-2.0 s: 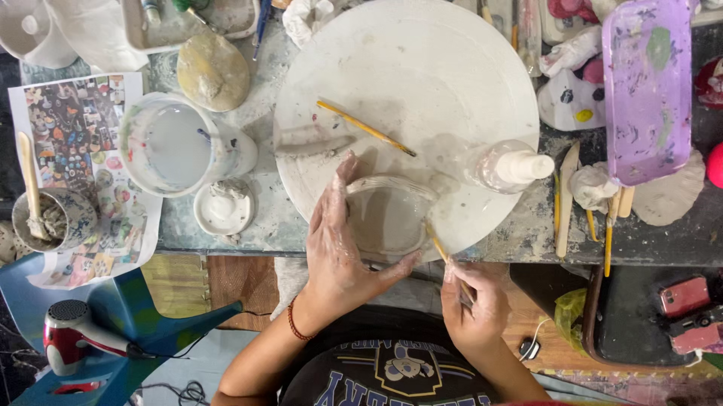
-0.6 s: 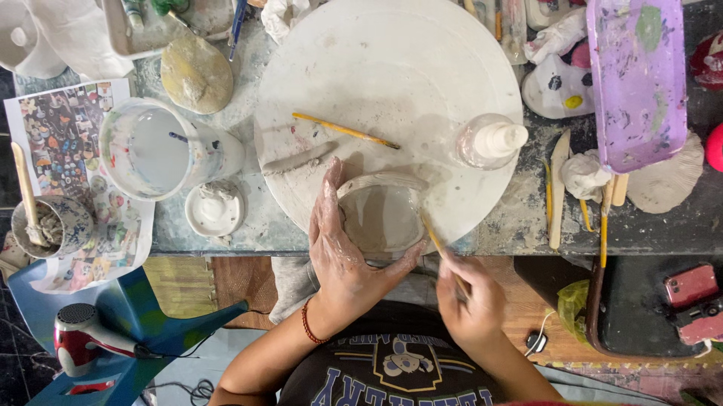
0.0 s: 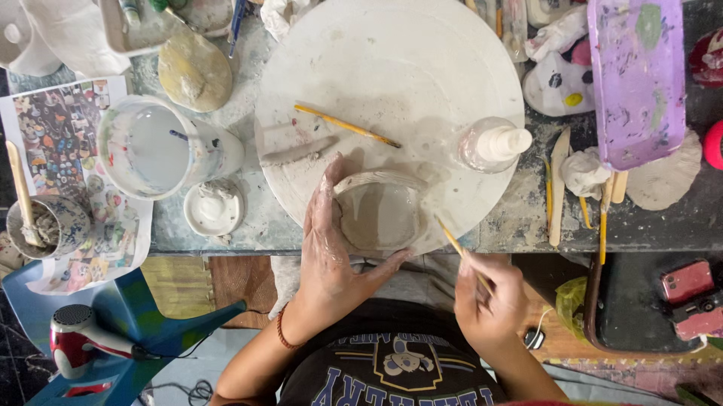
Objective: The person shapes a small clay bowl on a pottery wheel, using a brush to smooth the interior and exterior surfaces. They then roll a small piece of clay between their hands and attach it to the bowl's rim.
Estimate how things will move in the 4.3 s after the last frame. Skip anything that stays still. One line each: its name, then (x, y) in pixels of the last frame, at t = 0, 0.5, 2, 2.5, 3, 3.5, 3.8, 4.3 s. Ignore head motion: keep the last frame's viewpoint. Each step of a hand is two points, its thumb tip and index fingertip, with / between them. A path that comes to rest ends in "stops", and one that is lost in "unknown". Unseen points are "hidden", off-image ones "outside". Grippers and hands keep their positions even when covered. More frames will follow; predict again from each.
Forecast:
yellow-handled brush with pale clay-covered tip: (461, 250) (444, 253) (439, 254) (461, 256) (466, 255) (465, 251) (477, 243) (459, 237)
small gray clay bowl: (378, 212) (388, 211) (394, 208) (396, 207) (404, 203) (415, 198) stops
left hand: (406, 252)/(328, 180) (410, 250)/(342, 180) (402, 251)/(349, 172) (403, 251)/(356, 175) (408, 259)/(366, 177) (413, 259)/(367, 182) (416, 254)/(371, 184) (412, 255)/(372, 178)
right hand: (465, 266)/(474, 256) (440, 272)/(450, 260) (443, 282)/(451, 272) (465, 272)/(475, 266) (468, 272)/(487, 267) (465, 268)/(476, 264) (480, 271)/(496, 263) (452, 255)/(467, 246)

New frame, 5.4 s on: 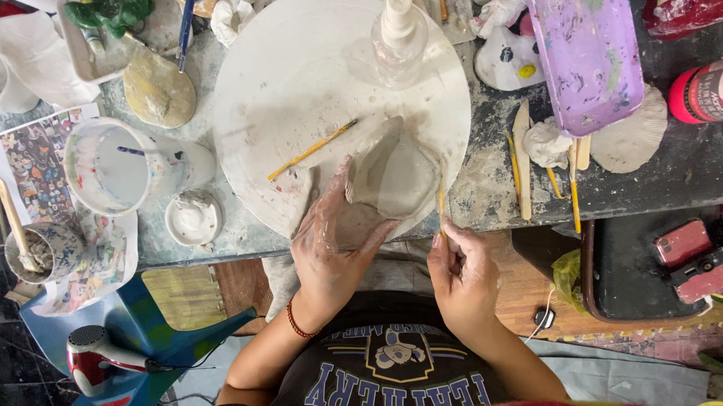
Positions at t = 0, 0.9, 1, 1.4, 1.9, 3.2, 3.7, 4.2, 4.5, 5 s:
yellow-handled brush with pale clay-covered tip: (443, 217) (440, 210) (439, 210) (476, 226) (442, 206) (449, 228) (435, 229) (470, 226) (458, 219) (454, 211)
right hand: (436, 242)/(449, 223) (431, 232)/(447, 221) (430, 233)/(446, 220) (471, 245)/(485, 233) (436, 229)/(448, 218) (442, 254)/(445, 248) (428, 252)/(431, 245) (476, 231)/(474, 218) (466, 222)/(471, 215) (463, 211)/(462, 205)

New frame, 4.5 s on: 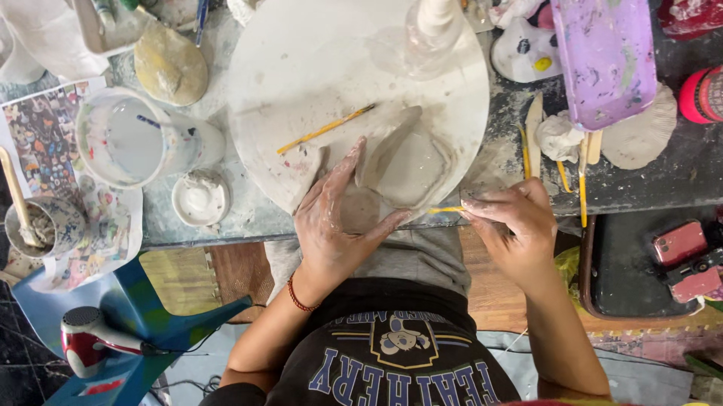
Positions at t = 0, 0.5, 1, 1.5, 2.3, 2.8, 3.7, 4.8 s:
yellow-handled brush with pale clay-covered tip: (458, 209) (454, 200) (460, 192) (481, 190) (456, 207) (455, 210) (447, 205) (458, 197)
small gray clay bowl: (403, 161) (407, 161) (408, 161) (406, 160) (406, 160) (408, 156) (407, 150) (412, 138)
round white pottery wheel: (358, 98) (359, 97) (359, 98) (359, 98) (359, 98) (359, 98) (352, 96) (343, 99)
left hand: (403, 213)/(354, 156) (404, 214)/(357, 154) (404, 214)/(358, 156) (401, 212)/(356, 153) (396, 213)/(356, 154) (393, 213)/(359, 154) (391, 210)/(364, 154) (397, 217)/(380, 160)
right hand: (465, 212)/(471, 204) (463, 201)/(463, 194) (474, 192)/(473, 188) (481, 191)/(490, 188) (467, 209)/(476, 203) (463, 211)/(471, 214) (462, 206)/(463, 210) (472, 199)/(464, 207)

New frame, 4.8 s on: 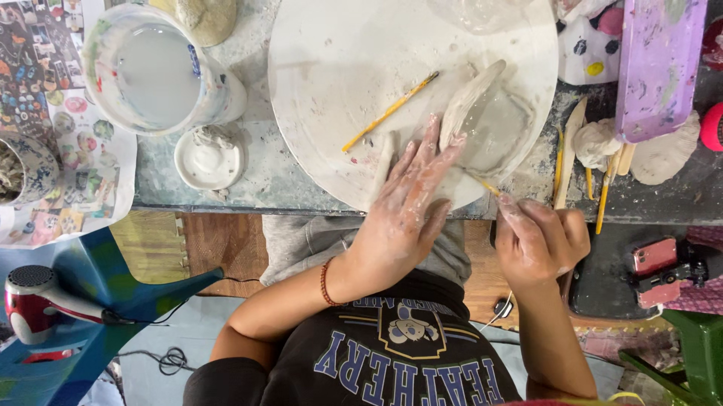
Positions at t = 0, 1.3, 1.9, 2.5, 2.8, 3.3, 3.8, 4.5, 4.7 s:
yellow-handled brush with pale clay-covered tip: (497, 193) (520, 189) (520, 188) (505, 211) (472, 199) (484, 206) (502, 207) (564, 160) (555, 183)
small gray clay bowl: (488, 124) (488, 125) (490, 125) (495, 124) (491, 127) (490, 127) (493, 125) (492, 127) (476, 144)
left hand: (444, 205)/(456, 142) (446, 206)/(459, 142) (444, 207)/(456, 140) (444, 206)/(456, 139) (442, 210)/(455, 142) (444, 213)/(454, 140) (444, 210)/(451, 141) (441, 212)/(450, 145) (426, 205)/(420, 133)
right hand: (510, 196)/(505, 203) (526, 191)/(536, 194) (528, 192)/(528, 196) (505, 218)/(511, 219) (469, 208)/(484, 216) (481, 212)/(493, 218) (502, 215)/(514, 216) (566, 159)/(576, 158) (556, 182)/(564, 182)

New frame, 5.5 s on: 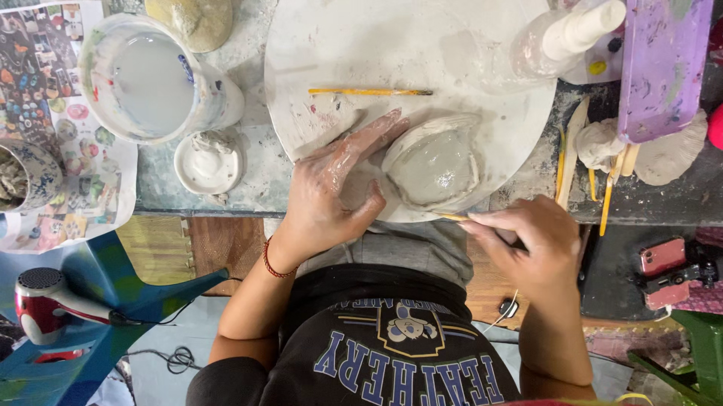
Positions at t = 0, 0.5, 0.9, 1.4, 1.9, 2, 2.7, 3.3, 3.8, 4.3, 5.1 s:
yellow-handled brush with pale clay-covered tip: (467, 220) (464, 214) (505, 214) (523, 195) (487, 200) (505, 183) (487, 207) (515, 180) (551, 191) (462, 208) (477, 210)
small gray clay bowl: (433, 164) (431, 162) (431, 162) (423, 163) (423, 162) (423, 162) (423, 162) (423, 162) (435, 159) (475, 131) (477, 124)
left hand: (372, 187)/(389, 119) (372, 189)/(391, 124) (367, 184)/(387, 124) (358, 175)/(377, 118) (357, 172)/(377, 116) (354, 172)/(378, 117) (360, 170)/(381, 114) (359, 168)/(382, 117) (374, 176)/(396, 130) (408, 213)/(425, 136) (418, 214)/(432, 134)
right hand: (468, 228)/(484, 222) (464, 223)/(477, 214) (509, 214)/(525, 212) (529, 192)/(540, 187) (493, 210)/(506, 200) (506, 188)/(518, 180) (493, 222)/(502, 210) (517, 186)/(530, 180) (549, 189)/(561, 187) (462, 210)/(473, 216) (480, 210)/(495, 211)

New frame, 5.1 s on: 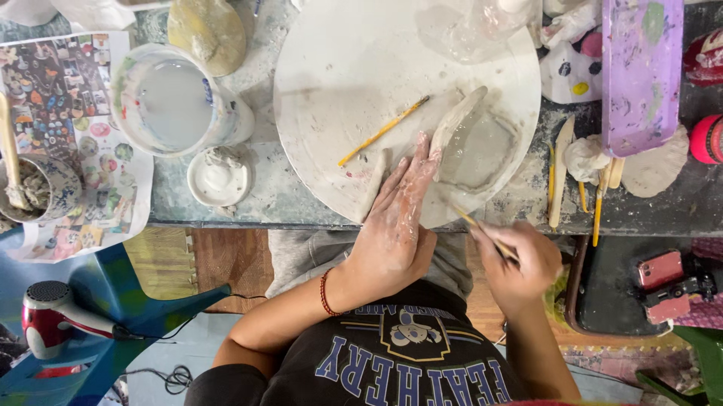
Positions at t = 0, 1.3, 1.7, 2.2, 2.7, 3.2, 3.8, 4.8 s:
yellow-handled brush with pale clay-covered tip: (477, 227) (491, 213) (500, 214) (507, 225) (488, 235) (482, 224) (527, 209) (510, 217)
small gray clay bowl: (474, 147) (474, 151) (474, 152) (458, 166) (451, 173) (446, 177) stops
left hand: (420, 229)/(433, 155) (422, 232)/(436, 162) (417, 229)/(430, 159) (393, 214)/(405, 152) (383, 209)/(400, 148) (375, 205)/(399, 146) stops
right hand: (479, 227)/(493, 228) (492, 218)/(508, 221) (500, 216)/(514, 213) (516, 224)/(529, 221) (492, 243)/(509, 236) (492, 227)/(500, 221) (529, 208)/(539, 201) (516, 229)/(532, 230)

